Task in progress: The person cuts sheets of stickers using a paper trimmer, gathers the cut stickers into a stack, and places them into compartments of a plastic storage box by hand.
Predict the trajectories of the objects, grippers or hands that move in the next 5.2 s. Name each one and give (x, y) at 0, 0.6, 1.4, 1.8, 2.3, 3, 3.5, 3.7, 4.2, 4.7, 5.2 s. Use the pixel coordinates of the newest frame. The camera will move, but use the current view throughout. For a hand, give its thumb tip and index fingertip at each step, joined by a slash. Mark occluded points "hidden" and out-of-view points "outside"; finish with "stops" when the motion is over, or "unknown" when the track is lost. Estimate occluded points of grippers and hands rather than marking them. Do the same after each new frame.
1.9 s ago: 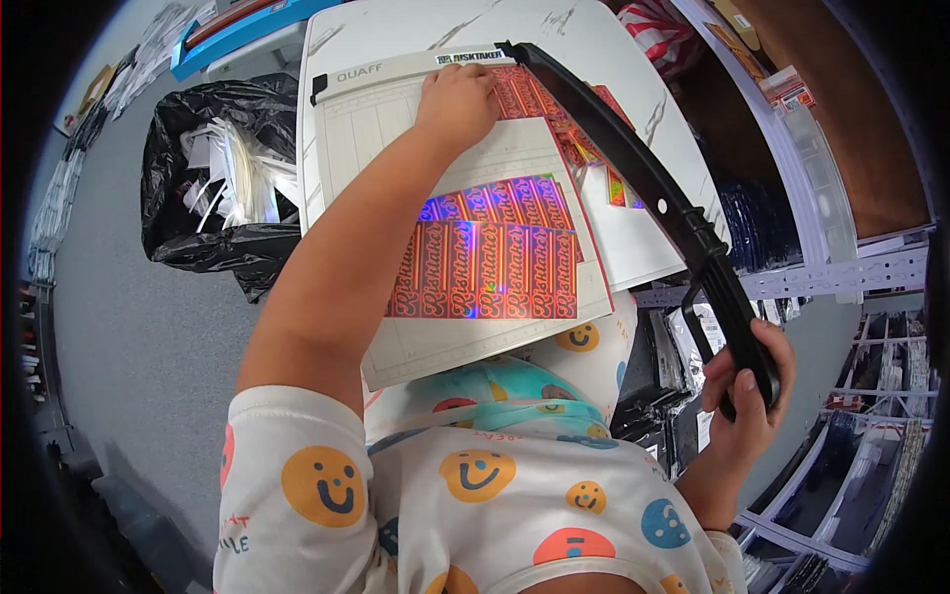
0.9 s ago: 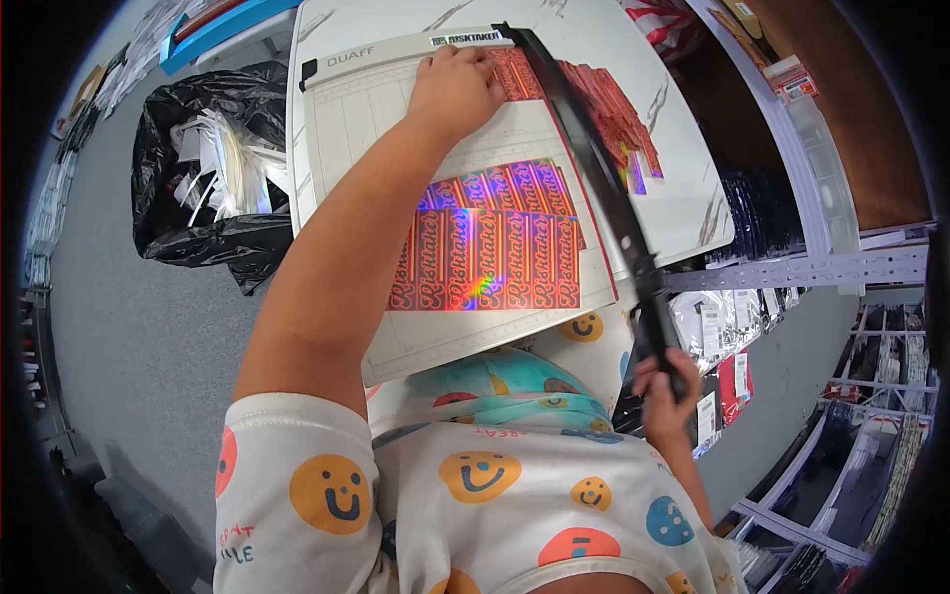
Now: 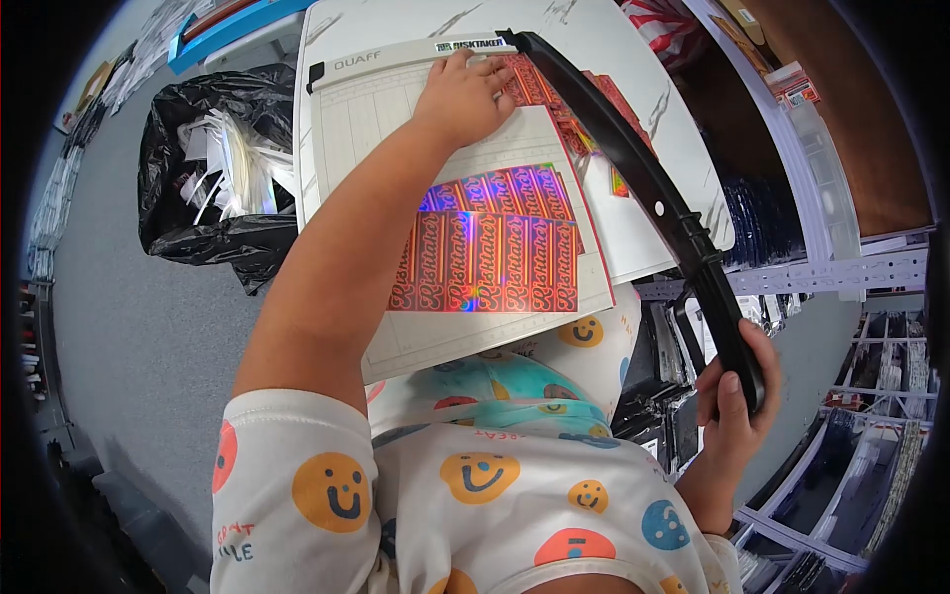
black paper trimmer blade arm: (662, 205) (656, 206) (617, 207) (679, 202) (656, 207) (613, 208) (677, 214) (690, 211) stops
short red holographic sticker sheet: (520, 80) (518, 80) (511, 81) (535, 80) (534, 81) (527, 80) (538, 85) (561, 114) hidden hidden hidden
red holographic sticker sheet: (490, 192) (490, 192) (490, 192) (490, 192) (490, 192) (490, 192) (490, 192) (490, 192) (472, 196) (423, 136) (414, 129)
left hand: (504, 95)/(505, 68) (504, 96)/(504, 66) (502, 95)/(499, 66) (518, 93)/(514, 64) (521, 94)/(518, 64) (521, 95)/(518, 65) (534, 102)/(524, 70) (549, 133)/(545, 99) (466, 208)/(478, 163) (435, 88)/(438, 58) (562, 152)/(565, 130)
right hand: (730, 373)/(738, 323) (719, 378)/(730, 330) (668, 384)/(686, 348) (749, 383)/(771, 313) (718, 384)/(731, 339) (659, 389)/(678, 355) (736, 386)/(748, 332) (750, 376)/(759, 323) stops

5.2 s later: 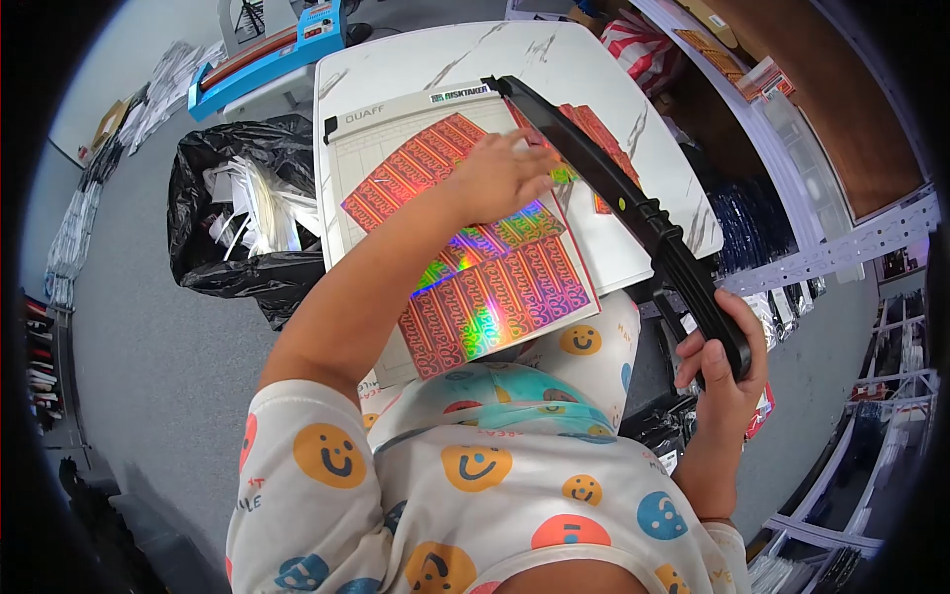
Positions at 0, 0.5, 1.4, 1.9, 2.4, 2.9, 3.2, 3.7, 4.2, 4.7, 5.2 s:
black paper trimmer blade arm: (635, 208) (631, 207) (618, 216) (599, 223) (628, 208) (619, 214) (617, 215) (614, 217) (589, 225) (624, 208) (616, 217)
red holographic sticker sheet: (419, 172) (456, 134) (459, 133) (456, 132) (465, 133) (473, 128) (472, 129) (471, 128) (464, 129) (477, 126) (478, 125)
left hand: (541, 180)/(544, 161) (504, 152)/(502, 127) (501, 149)/(494, 123) stops
right hand: (709, 343)/(716, 293) (707, 337)/(716, 288) (687, 348)/(696, 308) (661, 366)/(671, 331) (710, 340)/(719, 291) (693, 346)/(695, 300) unknown

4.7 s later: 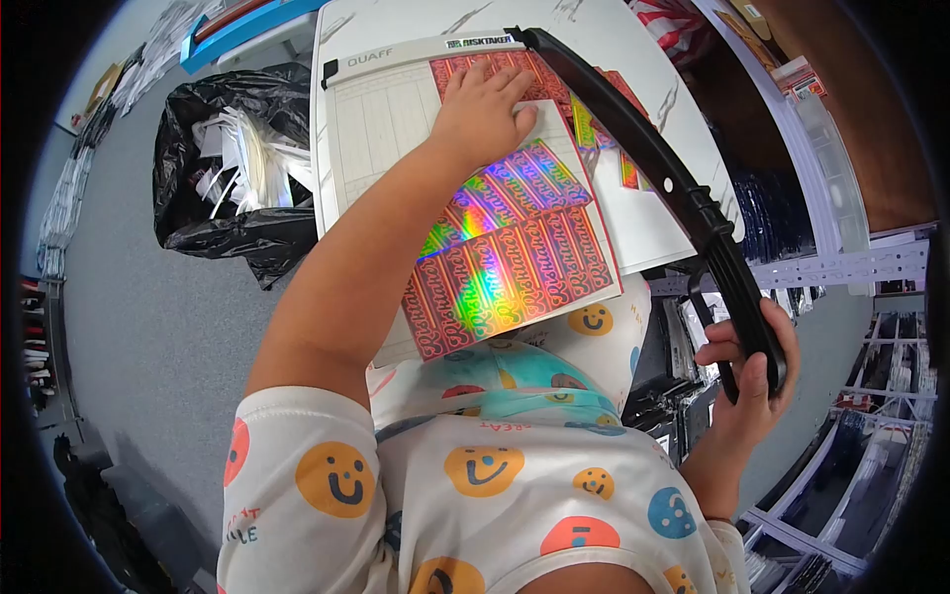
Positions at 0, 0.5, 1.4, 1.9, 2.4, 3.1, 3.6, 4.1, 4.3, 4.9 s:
black paper trimmer blade arm: (680, 190) (666, 198) (628, 196) (680, 189) (664, 198) (632, 197) (688, 191) (682, 197) (685, 197) (664, 175)
red holographic sticker sheet: (500, 77) (502, 76) (492, 75) (509, 75) (512, 76) (502, 75) (519, 76) stops
left hand: (525, 104)/(521, 77) (525, 103)/(517, 82) (518, 102)/(512, 82) (521, 103)/(514, 78) (518, 102)/(512, 80) (514, 102)/(509, 82) (499, 90)/(502, 66) (500, 81)/(500, 60) (487, 72)/(486, 58) (229, 124)/(230, 123)
right hand: (763, 359)/(758, 297) (733, 365)/(739, 312) (682, 378)/(694, 333) (761, 361)/(759, 300) (731, 368)/(738, 315) (685, 378)/(699, 335) (768, 356)/(764, 295) (752, 364)/(753, 302) stops

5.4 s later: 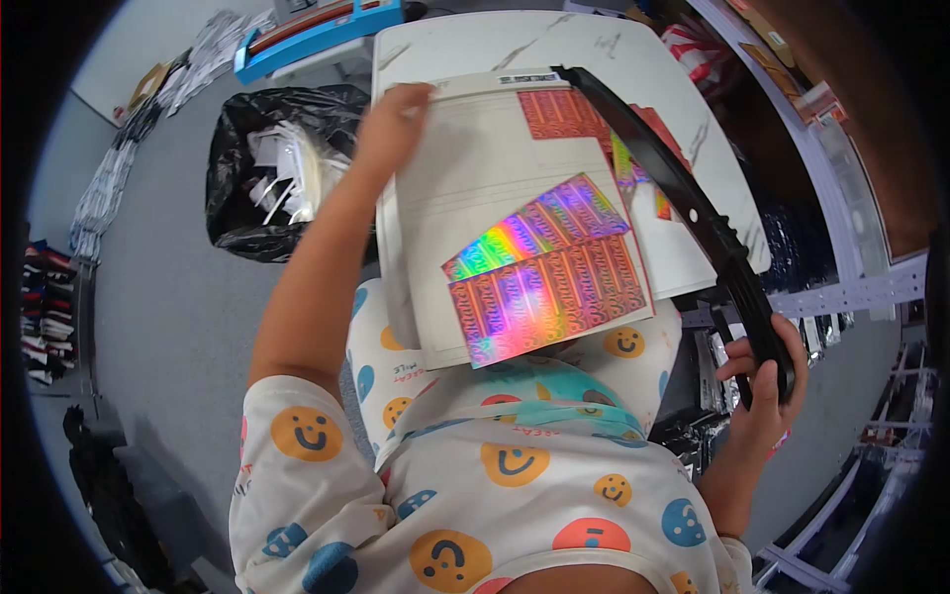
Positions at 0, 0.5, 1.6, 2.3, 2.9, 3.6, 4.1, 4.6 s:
black paper trimmer blade arm: (695, 211) (695, 219) (658, 232) (698, 220) (692, 226) (654, 229) (704, 218) (692, 222)
red holographic sticker sheet: (561, 113) (559, 114) (558, 114) (573, 113) (573, 114) (568, 113) (585, 113) (583, 114)
left hand: (429, 101)/(428, 91) (550, 134)/(556, 115) (550, 134)/(558, 116) (561, 127)/(565, 102) (563, 129)/(565, 102) (565, 134)/(567, 108) (577, 126)/(571, 102) (576, 128)/(573, 100)
right hand: (774, 361)/(772, 314) (763, 368)/(764, 322) (697, 390)/(710, 357) (765, 369)/(769, 320) (753, 374)/(761, 327) (689, 392)/(705, 356) (772, 366)/(773, 316) (754, 374)/(759, 328)

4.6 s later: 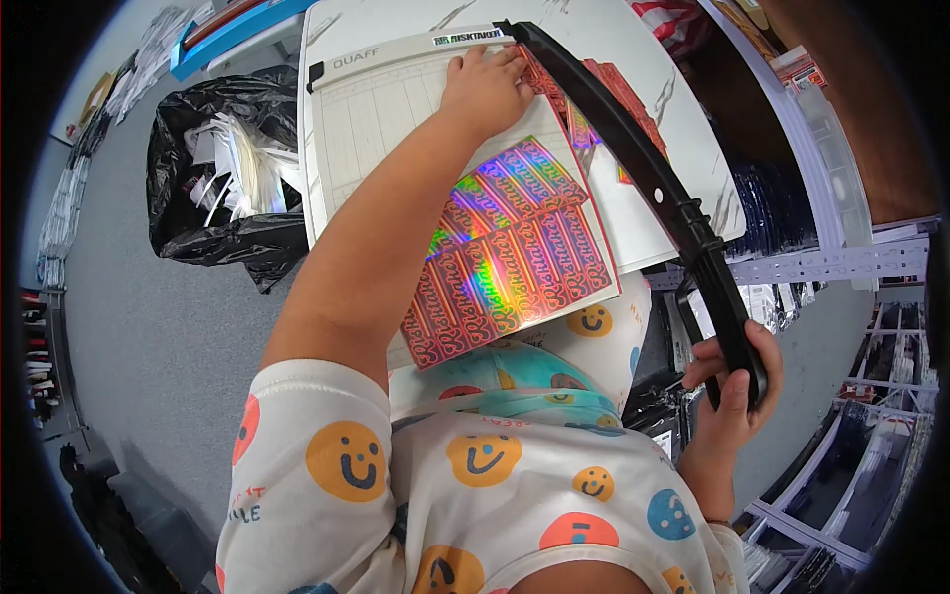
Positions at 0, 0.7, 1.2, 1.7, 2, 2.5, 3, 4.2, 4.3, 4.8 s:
black paper trimmer blade arm: (665, 193) (622, 197) (691, 197) (694, 202) (684, 189) (681, 186) (669, 192) (679, 190) (673, 192) (664, 197)
red holographic sticker sheet: (531, 71) (528, 74) (564, 100) hidden hidden hidden hidden hidden hidden hidden
red holographic sticker sheet: (497, 195) (497, 195) (497, 195) (459, 149) (472, 89) (469, 76) (466, 77) (477, 75) stops
red holographic sticker sheet: (503, 282) (503, 282) (503, 282) (484, 244) (476, 187) (468, 181) stops
left hand: (522, 87)/(518, 56) (525, 88)/(519, 60) (568, 118)/(562, 95) (436, 155)/(451, 131) (465, 97)/(489, 89) (481, 102)/(484, 74) (479, 101)/(482, 73) (491, 103)/(488, 81) (495, 103)/(494, 77) (497, 105)/(499, 77)
right hand: (742, 379)/(746, 319) (674, 387)/(689, 342) (767, 378)/(763, 304) (765, 380)/(760, 305) (767, 373)/(762, 304) (779, 378)/(771, 303) (756, 383)/(754, 315) (771, 384)/(765, 310) (762, 386)/(760, 315) (744, 388)/(746, 321)

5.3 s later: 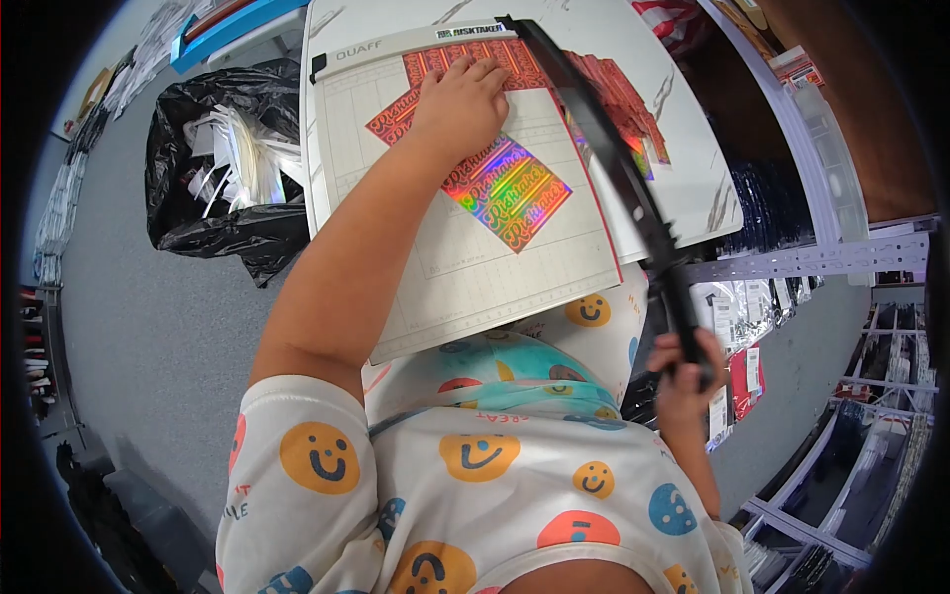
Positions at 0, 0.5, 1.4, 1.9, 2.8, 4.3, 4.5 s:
black paper trimmer blade arm: (626, 187) (694, 172) (664, 187) (617, 187) (669, 186) stops
red holographic sticker sheet: (475, 67) (490, 66) (487, 66) (486, 66) (503, 65) (513, 65) (514, 65)
right hand: (689, 377)/(700, 328) (798, 360)/(783, 283) (743, 373)/(745, 308) (672, 379)/(686, 332) (751, 368)/(751, 302) (752, 368)/(752, 303) (741, 370)/(743, 307)

